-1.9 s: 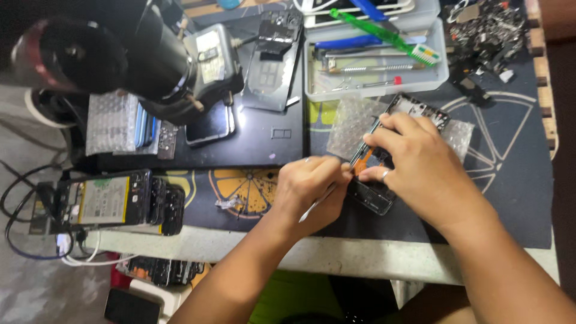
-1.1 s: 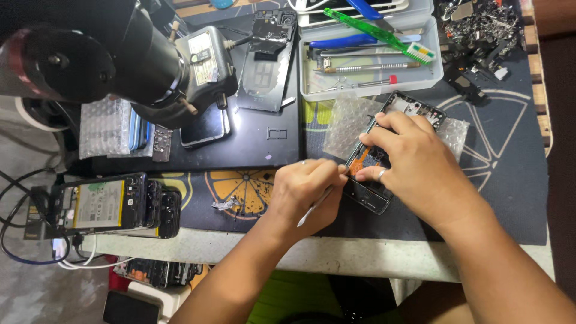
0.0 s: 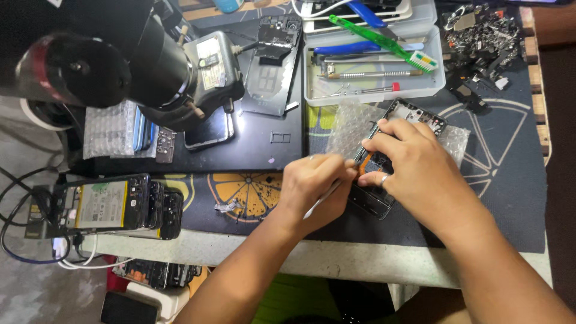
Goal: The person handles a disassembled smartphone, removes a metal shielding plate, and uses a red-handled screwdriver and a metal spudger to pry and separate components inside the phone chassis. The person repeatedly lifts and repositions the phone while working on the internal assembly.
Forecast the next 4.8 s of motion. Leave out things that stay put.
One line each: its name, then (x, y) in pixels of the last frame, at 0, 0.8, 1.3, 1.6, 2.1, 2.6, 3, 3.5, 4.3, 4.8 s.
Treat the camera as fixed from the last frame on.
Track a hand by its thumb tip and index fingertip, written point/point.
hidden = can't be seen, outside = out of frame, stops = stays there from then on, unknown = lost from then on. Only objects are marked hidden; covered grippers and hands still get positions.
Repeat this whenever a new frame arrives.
thin silver metal spudger: (323, 197) (326, 192) (322, 194) (312, 153) (297, 159) (294, 168) (282, 166) (289, 148) (308, 154) (367, 211)
left hand: (351, 171)/(340, 179) (355, 166)/(343, 173) (356, 167)/(343, 173) (353, 156)/(339, 155) (330, 139)/(318, 137) (327, 142)/(316, 141) (319, 140)/(305, 139) (322, 143)/(321, 127) (336, 165)/(337, 171) (374, 238)/(347, 232)
right hand: (362, 181)/(368, 141) (366, 179)/(368, 141) (365, 181)/(367, 143) (368, 172)/(368, 146) (362, 160)/(368, 153) (374, 142)/(379, 139) (356, 163)/(363, 160) (346, 194)/(356, 184) (397, 172)/(409, 159) (403, 183)/(396, 161)

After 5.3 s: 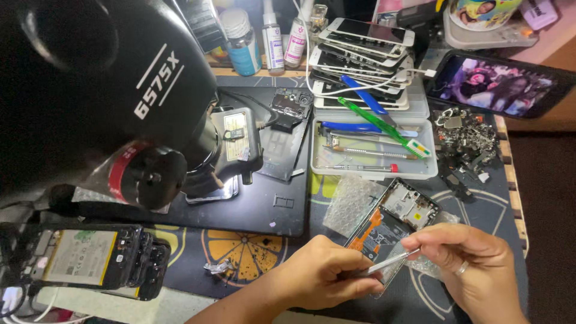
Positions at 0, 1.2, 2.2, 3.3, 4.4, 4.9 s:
thin silver metal spudger: (385, 265) (394, 259) (346, 154) stops
metal craft knife with ribbed handle: (369, 152) (369, 152) (399, 243) (355, 278) (288, 269) (314, 294)
left hand: (376, 294)/(373, 279) (378, 284)/(362, 273) (391, 269)/(424, 254) (351, 317)/(360, 305) (318, 275)/(321, 259) (328, 283)/(332, 274)
right hand: (431, 250)/(424, 239) (370, 152)/(368, 147) (434, 232)/(408, 219) (411, 248)/(394, 244) (413, 239)/(415, 234) (357, 257)/(375, 210)

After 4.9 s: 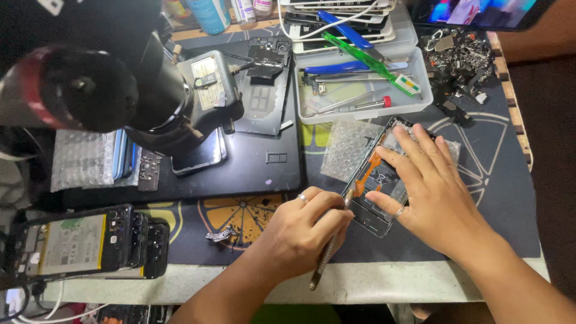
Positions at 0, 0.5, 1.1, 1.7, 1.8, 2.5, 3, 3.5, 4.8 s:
left hand: (342, 227)/(344, 215) (347, 214)/(341, 212) (352, 207)/(343, 209) (350, 211)/(342, 215) (352, 209)/(342, 214) (353, 202)/(340, 212) stops

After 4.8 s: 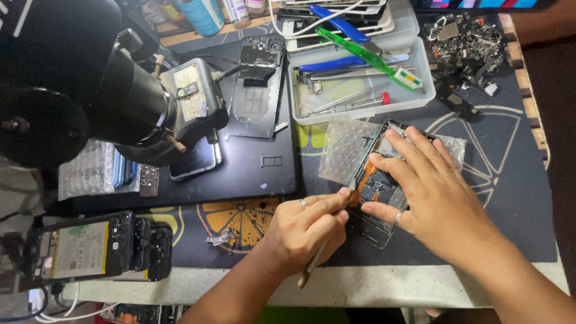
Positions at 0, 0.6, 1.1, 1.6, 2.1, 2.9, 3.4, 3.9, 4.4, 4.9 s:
metal craft knife with ribbed handle: (324, 241) (329, 237) (323, 241) (307, 223) (323, 237) (318, 229) (320, 239) stops
left hand: (345, 211)/(334, 219) (346, 211)/(339, 217) (343, 210)/(331, 219) (339, 203)/(327, 206) (343, 211)/(334, 217) (342, 206)/(338, 206) (339, 213)/(334, 213) (345, 210)/(333, 218) (343, 210)/(332, 219) (344, 208)/(334, 215)

